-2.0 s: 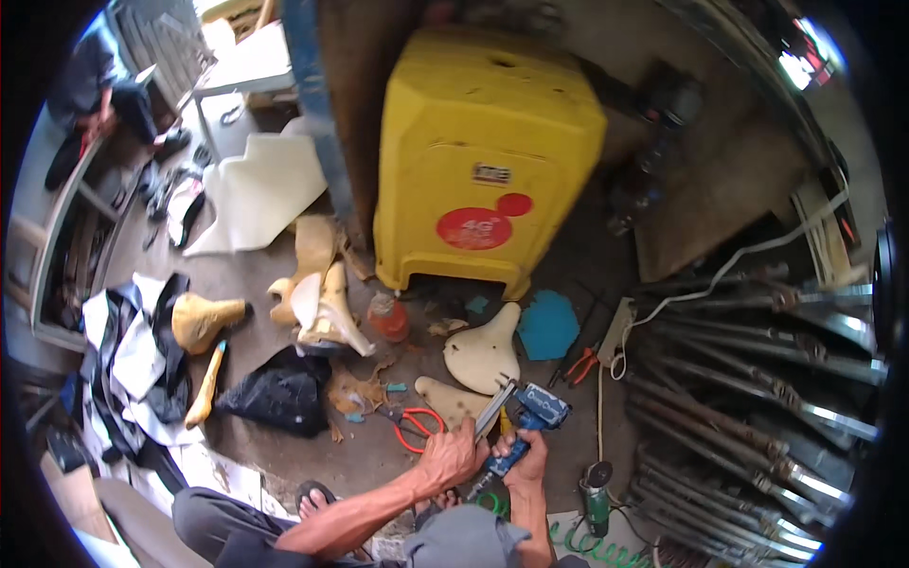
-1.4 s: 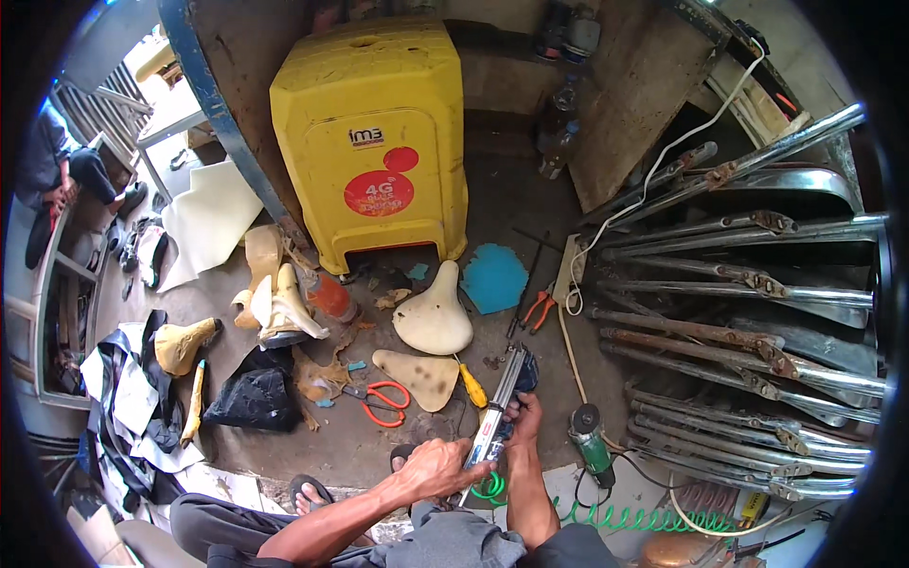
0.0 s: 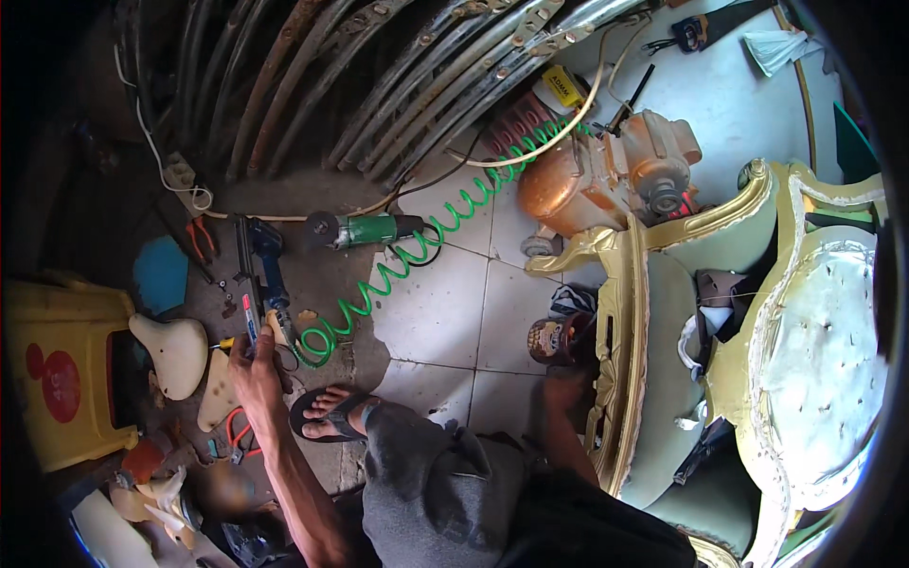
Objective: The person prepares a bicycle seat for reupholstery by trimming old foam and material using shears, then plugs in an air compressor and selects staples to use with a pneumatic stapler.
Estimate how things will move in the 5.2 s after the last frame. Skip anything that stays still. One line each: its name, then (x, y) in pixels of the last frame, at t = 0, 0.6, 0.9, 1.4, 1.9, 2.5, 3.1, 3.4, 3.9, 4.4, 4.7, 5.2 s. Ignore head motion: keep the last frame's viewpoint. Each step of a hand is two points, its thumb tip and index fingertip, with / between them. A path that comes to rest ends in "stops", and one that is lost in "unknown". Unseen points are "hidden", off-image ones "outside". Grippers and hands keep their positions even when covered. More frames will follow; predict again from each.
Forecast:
blue pneumatic staple gun: (259, 273) (209, 292) (203, 297) (199, 311) (204, 311) (216, 314) (218, 315) (227, 322) (220, 318) (216, 320) (220, 310) (220, 310)
green coiled air hose: (433, 234) (408, 254) (402, 254) (397, 228) stops
wooden box of staples: hidden (525, 401) (462, 350) (392, 303) (392, 304) (392, 304) (392, 304) (392, 304) (401, 298) (405, 298) (412, 298) (423, 288)
small dark ring: hidden hidden hidden hidden (393, 272) hidden hidden hidden hidden hidden (490, 299) (490, 299)
left hand: (260, 332)/(263, 345) (225, 348)/(232, 358) (221, 354)/(229, 362) (222, 367)/(230, 380) (227, 369)/(236, 385) (238, 373)/(245, 389) (243, 377)/(247, 391) (254, 382)/(254, 392) (239, 384)/(251, 393) (251, 391)/(240, 388) (345, 304)/(347, 292) (371, 278)/(367, 255)
right hand: (555, 369)/(580, 363) (532, 388)/(549, 379) (452, 374)/(462, 361) (437, 286)/(438, 272) (408, 277)/(414, 266) (484, 299)/(494, 297) (446, 316)/(451, 303) (450, 307)/(456, 288) (452, 298)/(477, 262) (458, 295)/(477, 262) (475, 281)/(447, 279) (485, 280)/(460, 278)

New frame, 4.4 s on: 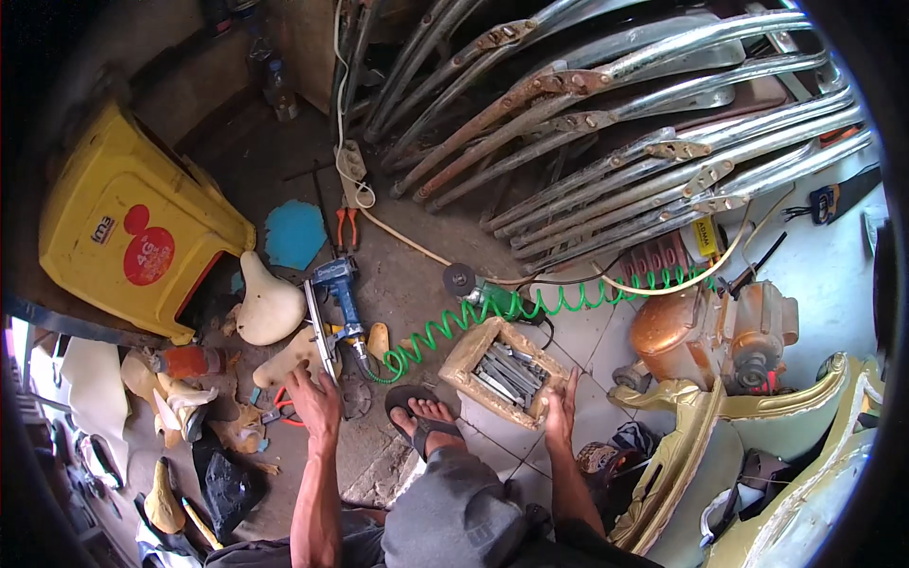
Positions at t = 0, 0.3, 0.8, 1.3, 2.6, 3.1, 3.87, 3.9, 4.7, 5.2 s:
blue pneumatic staple gun: (331, 301) (343, 297) (343, 297) (343, 297) (343, 297) (343, 297) (343, 297) (343, 297) (375, 305) (427, 333)
green coiled air hose: (514, 305) (514, 305) (514, 305) (514, 305) (514, 305) (514, 305) (514, 305) (514, 305) (559, 313) (559, 310)
wooden box of staples: (504, 373) (513, 375) (529, 370) (518, 377) stops
strip of staples: hidden hidden hidden hidden hidden (541, 381) hidden hidden (465, 320) hidden
left hand: (328, 374)/(318, 366) (455, 354)/(459, 343) (493, 345)/(494, 323) (470, 350)/(478, 335) (430, 360)/(435, 362) (427, 362)/(431, 364) (416, 365)/(416, 364) (409, 366)/(406, 362) (373, 388)/(356, 387) (405, 419)/(393, 404)
right hand: (548, 392)/(576, 371) (566, 386)/(544, 373) (575, 389)/(555, 378) (570, 384)/(548, 375) (546, 384)/(550, 375) (562, 398)/(566, 390) (556, 391)/(557, 382) (559, 391)/(560, 382) (487, 315)/(480, 303) (467, 288)/(461, 282)

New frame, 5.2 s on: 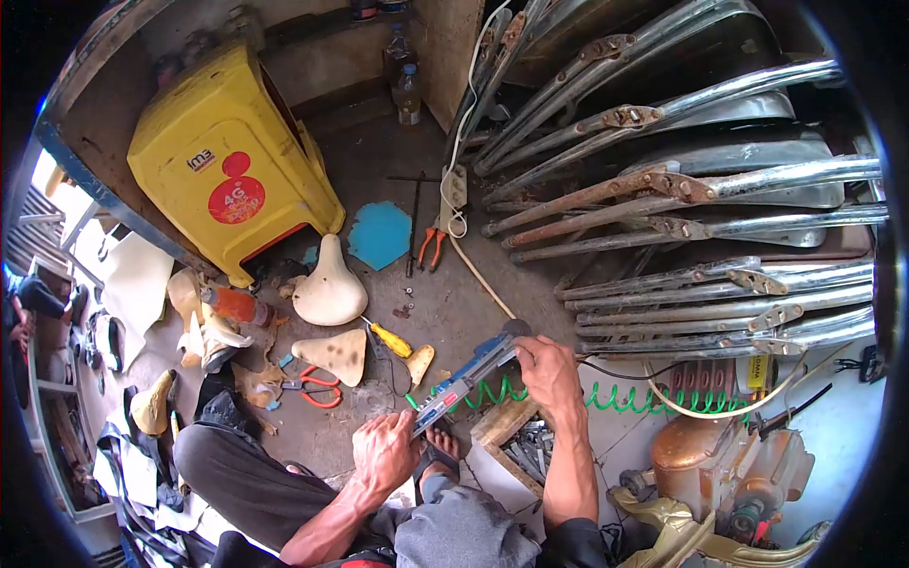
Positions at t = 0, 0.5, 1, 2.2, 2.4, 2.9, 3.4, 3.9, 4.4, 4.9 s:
blue pneumatic staple gun: (469, 375) (467, 372) (456, 366) (453, 379) (453, 379) (455, 388) (464, 385) (484, 366) (493, 368) (446, 349)
strip of staples: hidden hidden hidden hidden hidden hidden (557, 428) (501, 372) hidden hidden
left hand: (415, 441)/(410, 425) (403, 440)/(400, 422) (397, 426)/(391, 418) (393, 434)/(379, 427) (394, 434)/(379, 425) (395, 443)/(382, 428) (402, 442)/(392, 430) (411, 446)/(408, 420) (425, 446)/(406, 423) (324, 378)/(337, 347)
right hand: (521, 348)/(517, 340) (523, 358)/(523, 337) (611, 449)/(614, 441) (589, 457)/(590, 454) (566, 473)/(573, 462) (567, 469)/(576, 460) (563, 428)/(566, 421) (500, 373)/(507, 374) (548, 346)/(505, 340) (469, 350)/(424, 357)

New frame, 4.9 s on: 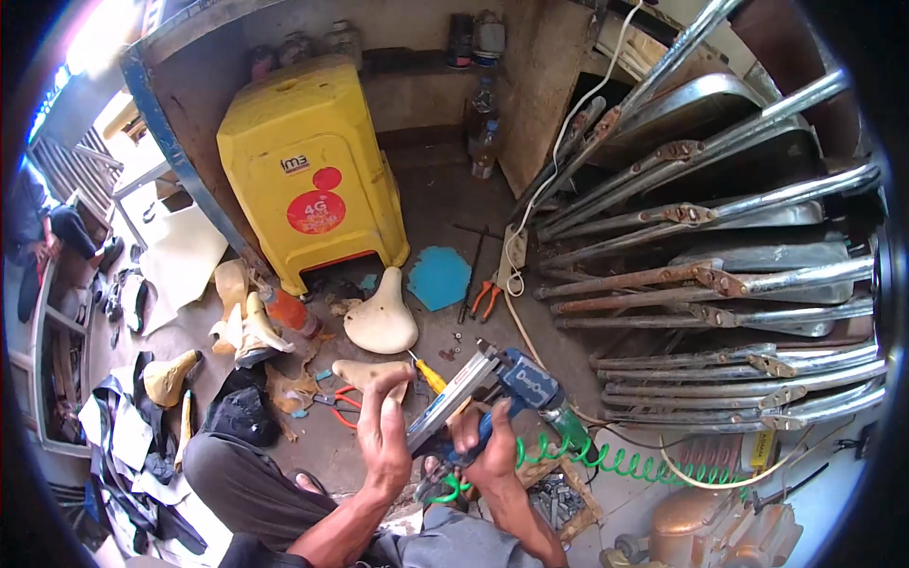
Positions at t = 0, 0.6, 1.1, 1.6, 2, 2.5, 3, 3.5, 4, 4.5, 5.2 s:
blue pneumatic staple gun: (490, 395) (511, 369) (455, 362) stops
green coiled air hose: (604, 457) (627, 473) (622, 465) (600, 459) (600, 459) (600, 459) (600, 459) hidden hidden hidden hidden
wooden box of staples: (557, 500) (557, 500) (557, 500) (546, 493) (554, 496) (589, 508) hidden hidden hidden hidden hidden
black saddle cover: (241, 412) (241, 412) (241, 412) (241, 412) (241, 412) (241, 412) (241, 412) (241, 412) (239, 419) (224, 418) (165, 405)
saddle with loose white foam: (253, 332) (253, 332) (253, 332) (253, 332) (253, 332) (253, 332) (253, 332) (253, 332) (253, 332) (253, 332) (291, 392)
yellow saddle with teal tip: (185, 429) (185, 429) (185, 429) (185, 429) (185, 429) (185, 429) (185, 429) (185, 429) (185, 429) (185, 429) (196, 457)
left hand: (384, 401)/(397, 376) (279, 430)/(282, 418) (265, 448)/(268, 420) (302, 438)/(308, 410) (299, 442)/(307, 410) (310, 452)/(310, 411) outside (208, 414)/(202, 403) (270, 413)/(253, 392) (269, 431)/(265, 406) (181, 465)/(199, 471)
right hand: (515, 398)/(473, 399) (491, 384)/(494, 396) (473, 402)/(488, 377) (569, 497)/(579, 485) (578, 503)/(586, 491) (626, 474)/(629, 456) (426, 442)/(418, 421) (383, 441)/(385, 418) (330, 432)/(328, 408) (274, 359)/(276, 365) (332, 390)/(333, 394)

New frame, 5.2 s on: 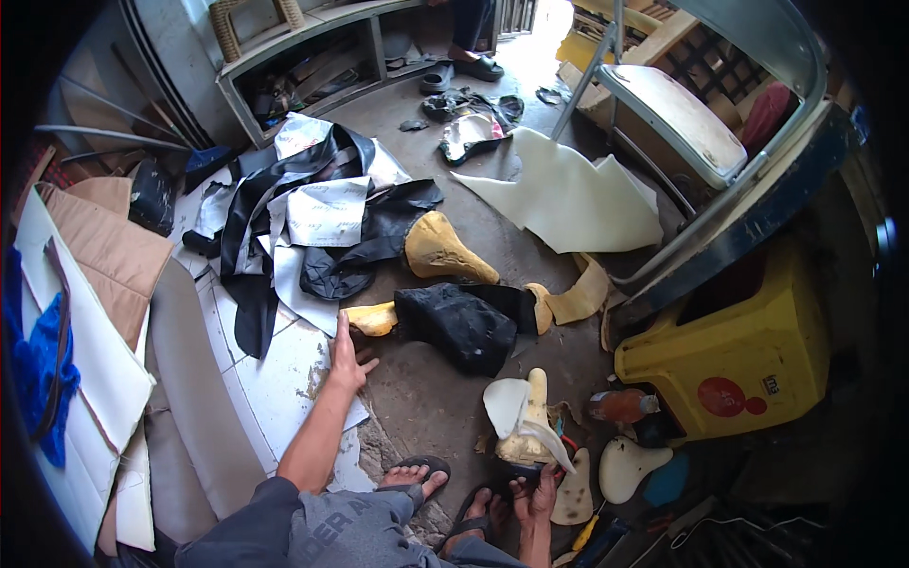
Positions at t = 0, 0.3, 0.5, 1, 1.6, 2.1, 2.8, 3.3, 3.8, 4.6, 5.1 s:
saddle with loose white foam: (527, 423) (560, 410) (554, 403) stops
yellow saddle with teal tip: (369, 319) (370, 328) (353, 372) (429, 423) (446, 423) (453, 431) (453, 427) (465, 416) (452, 440) (451, 430) (450, 429)
left hand: (352, 314)/(351, 325) (354, 338)/(359, 325) (346, 396)/(355, 375) (409, 442)/(425, 437) (419, 438)/(434, 433) (453, 365)/(456, 362) (459, 395)/(452, 371) (477, 427)/(479, 410) (450, 435)/(438, 418) (440, 450)/(438, 403) (441, 456)/(439, 402)
right hand: (551, 463)/(540, 457) (581, 447)/(565, 439) (550, 445)/(532, 442) (493, 455)/(490, 447) unknown

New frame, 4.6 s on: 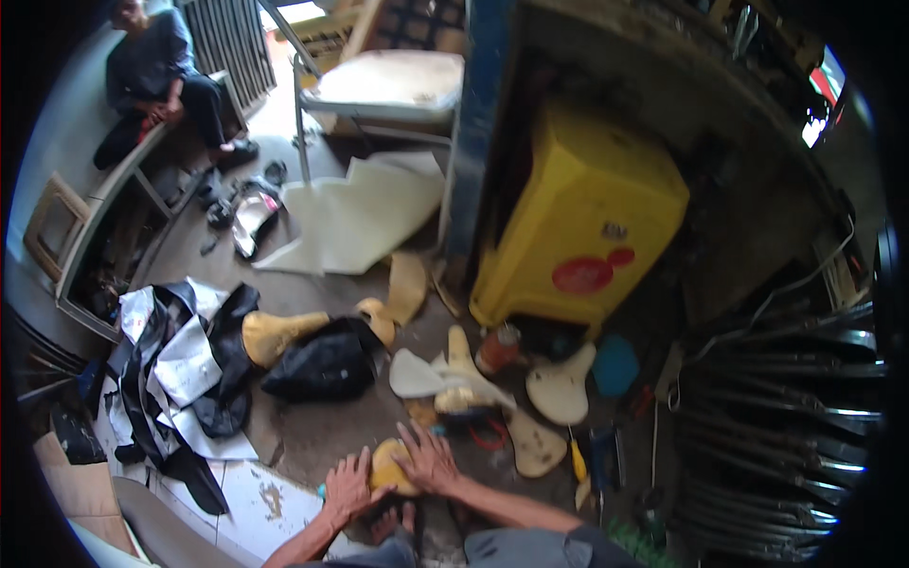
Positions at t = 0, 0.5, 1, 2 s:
yellow saddle with teal tip: (391, 467) (391, 466) (357, 450) hidden
spotted beige foam pad: (534, 443) (534, 443) (534, 434) (668, 488)
left hand: (395, 488)/(365, 454) (401, 491)/(366, 452) (359, 462)/(323, 438) (699, 491)/(710, 414)
right hand: (395, 459)/(402, 426) (393, 451)/(403, 434) (504, 445)/(514, 428) (700, 483)/(747, 430)

